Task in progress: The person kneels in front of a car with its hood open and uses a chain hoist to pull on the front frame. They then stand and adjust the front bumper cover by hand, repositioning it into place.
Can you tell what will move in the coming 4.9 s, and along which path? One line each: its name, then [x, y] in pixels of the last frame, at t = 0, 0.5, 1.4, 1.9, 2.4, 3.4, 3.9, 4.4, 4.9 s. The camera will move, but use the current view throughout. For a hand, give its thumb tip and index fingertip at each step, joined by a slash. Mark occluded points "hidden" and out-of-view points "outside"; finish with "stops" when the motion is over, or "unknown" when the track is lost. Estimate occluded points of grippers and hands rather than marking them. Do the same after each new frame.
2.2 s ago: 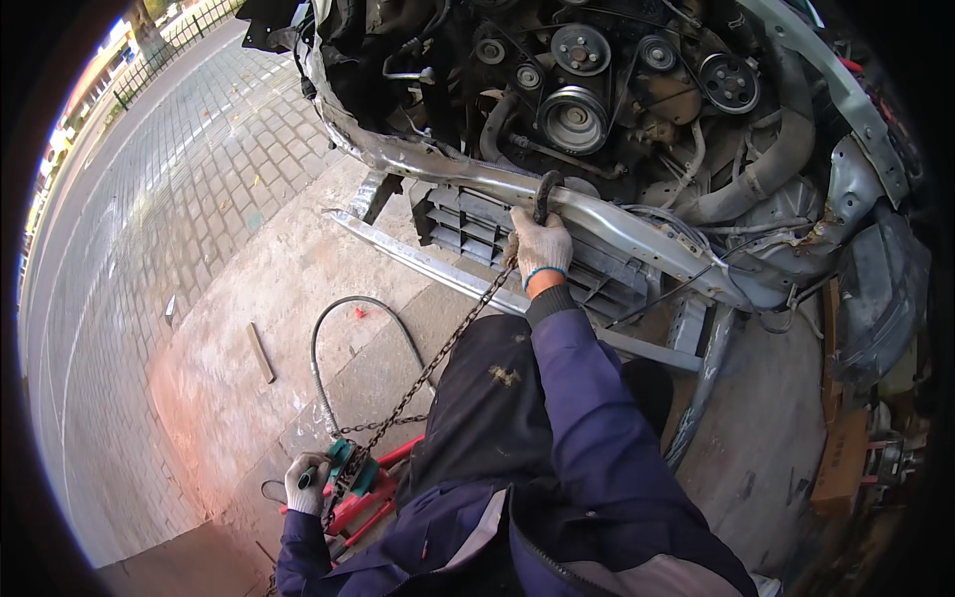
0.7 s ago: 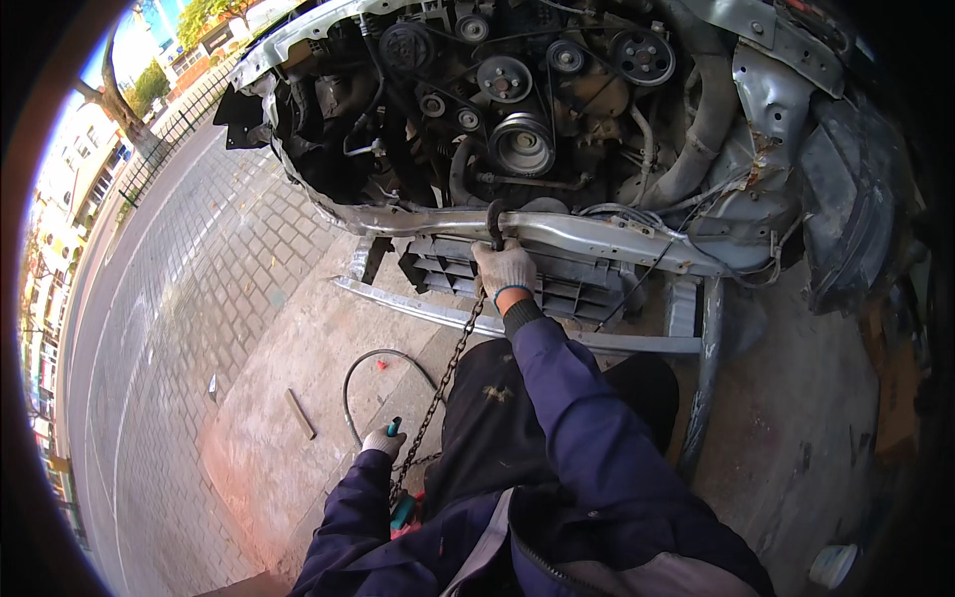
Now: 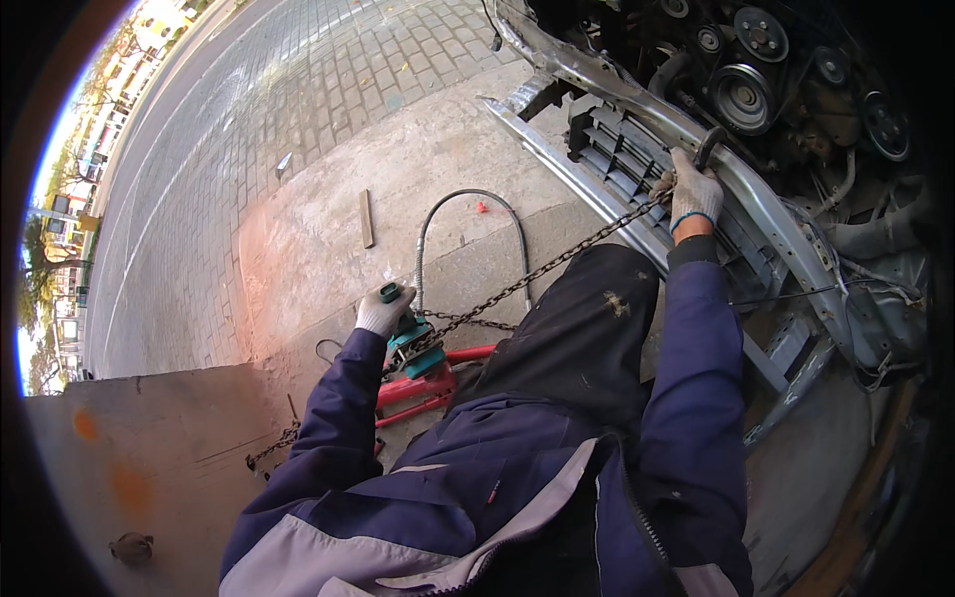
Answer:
left hand: [412, 294]/[408, 301] [363, 341]/[363, 339] [362, 382]/[359, 373] [457, 259]/[461, 256] [343, 362]/[336, 367] [410, 307]/[396, 315] [339, 373]/[327, 369] [456, 280]/[446, 278] [348, 390]/[342, 389]

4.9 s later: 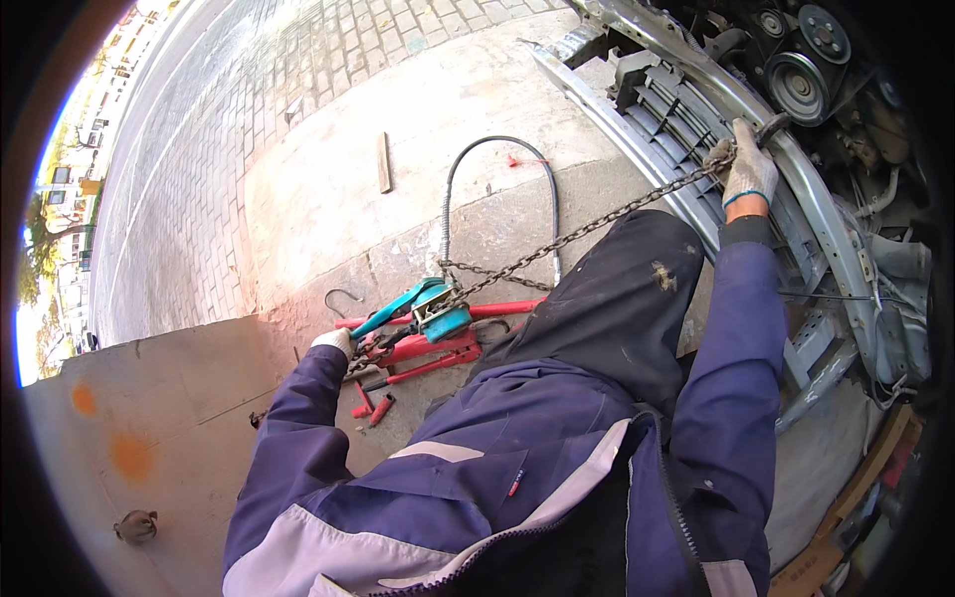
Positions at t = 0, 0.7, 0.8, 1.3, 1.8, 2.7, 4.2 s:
left hand: [357, 345]/[351, 343] [408, 284]/[391, 280] [361, 305]/[349, 305] [384, 275]/[365, 270] [361, 308]/[353, 306] [397, 265]/[388, 272] [373, 253]/[358, 269]

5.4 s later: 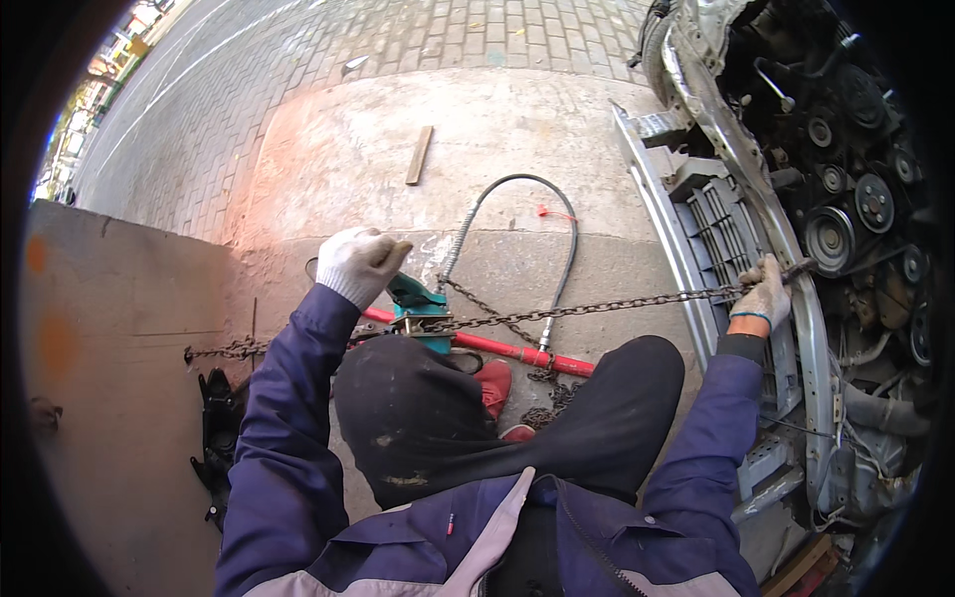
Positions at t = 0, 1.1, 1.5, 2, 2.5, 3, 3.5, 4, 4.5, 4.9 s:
teal lever chain hoist: [424, 322] [415, 312] [403, 306] [408, 300] [420, 309] [386, 303] [433, 304] [328, 300] [426, 273] [334, 288]
left hand: [403, 249]/[383, 258] [304, 291]/[308, 307] [397, 225]/[385, 237] [295, 314]/[301, 323] [469, 254]/[446, 254] [300, 310]/[302, 321] [475, 255]/[445, 254] [293, 275]/[289, 293] [447, 223]/[438, 227] [282, 259]/[291, 274]
right hand: [769, 255]/[767, 264] [776, 250]/[768, 258] [775, 243]/[769, 252] [769, 250]/[764, 260] [765, 251]/[765, 259] [758, 253]/[762, 261] [759, 249]/[760, 260] [751, 245]/[748, 257] [758, 248]/[757, 259] [774, 264]/[763, 255]

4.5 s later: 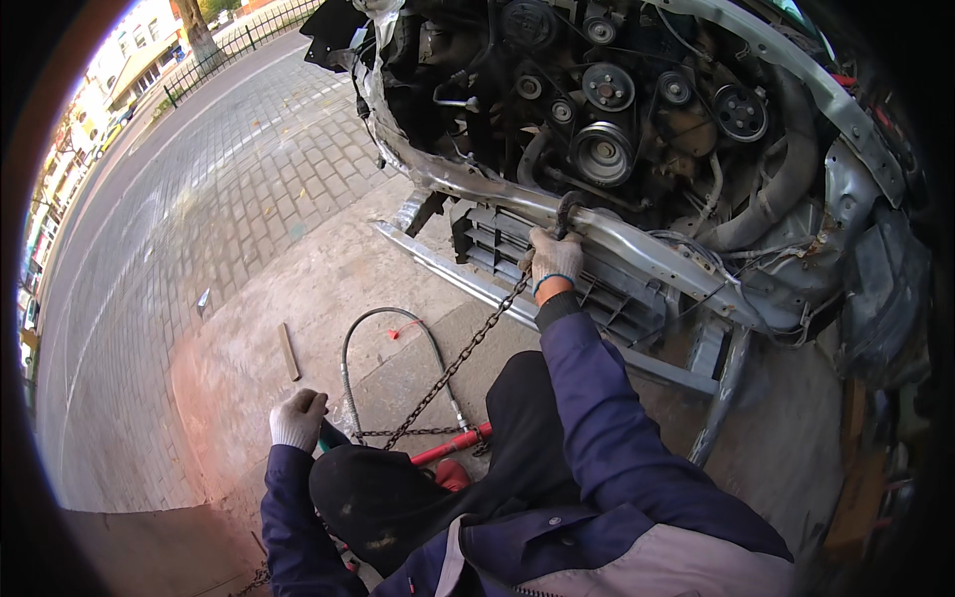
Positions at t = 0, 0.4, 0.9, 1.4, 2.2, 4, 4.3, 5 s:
teal lever chain hoist: [333, 439] [296, 489] [338, 442] [293, 501] [301, 478] [309, 454] [297, 494] [293, 472]
left hand: [320, 397]/[318, 403] [246, 489]/[260, 496] [335, 400]/[328, 403] [251, 506]/[266, 513] [236, 478]/[253, 496] [287, 404]/[282, 428] [256, 493]/[267, 515] [256, 451]/[252, 474]
right hand: [535, 229]/[545, 234] [557, 226]/[541, 230] [551, 223]/[541, 231] stops

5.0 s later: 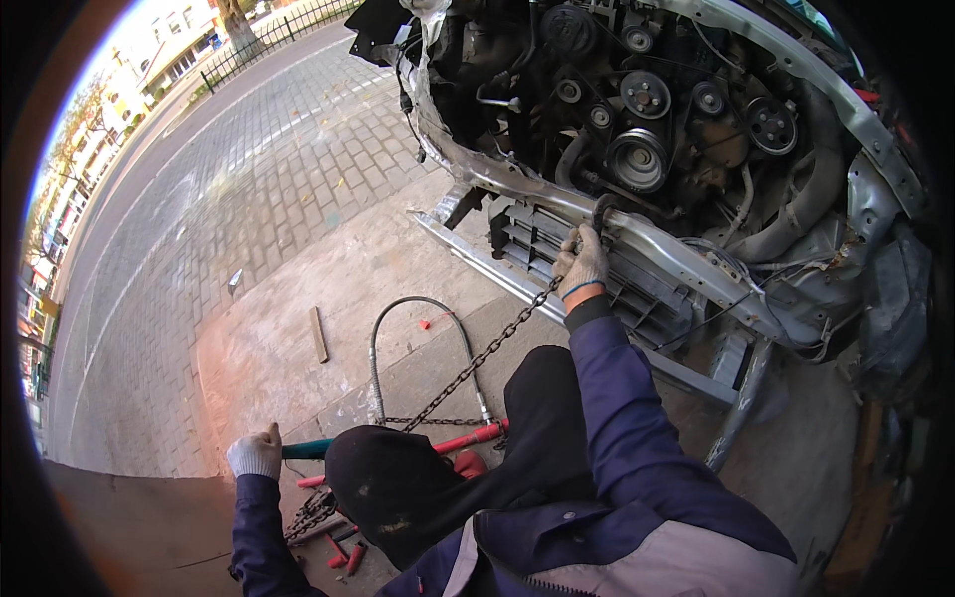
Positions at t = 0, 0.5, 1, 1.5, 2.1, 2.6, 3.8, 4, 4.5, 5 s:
teal lever chain hoist: [313, 449] [337, 442] [350, 449] [355, 444] [340, 469] [371, 465] [366, 467] stops
left hand: [278, 426]/[272, 448] [284, 416]/[270, 430] [272, 443]/[272, 466] [289, 406]/[271, 422] [277, 476]/[284, 500] [344, 389]/[313, 395] [309, 456]/[290, 451] [299, 489]/[276, 493] [315, 430]/[301, 419] [296, 480]/[270, 480]

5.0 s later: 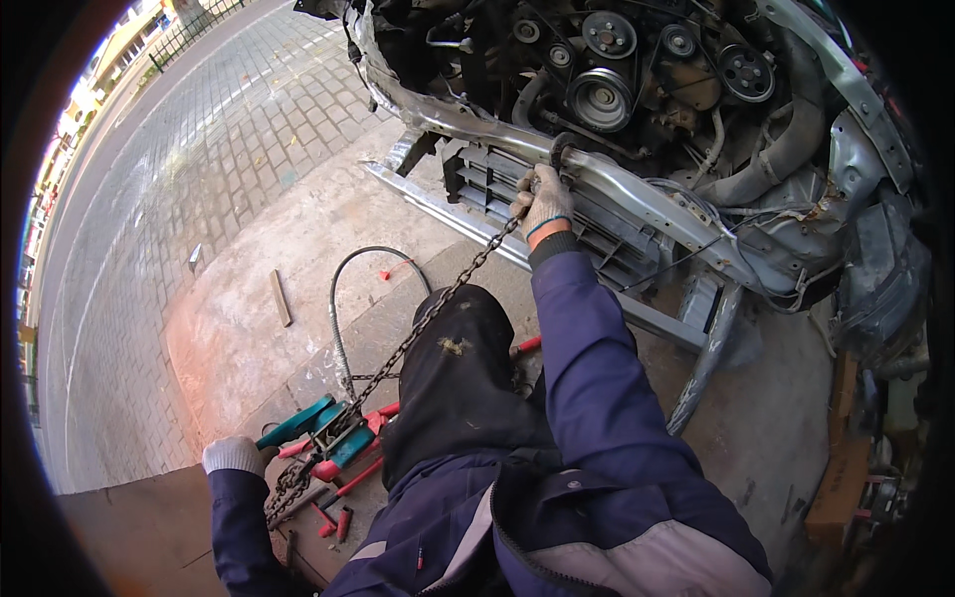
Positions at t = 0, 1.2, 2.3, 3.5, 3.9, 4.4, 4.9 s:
left hand: [272, 454]/[247, 458] [257, 447]/[238, 441] [256, 437]/[233, 426] [246, 419]/[241, 416] [272, 459]/[261, 463] [249, 396]/[240, 385] [243, 418]/[239, 416]

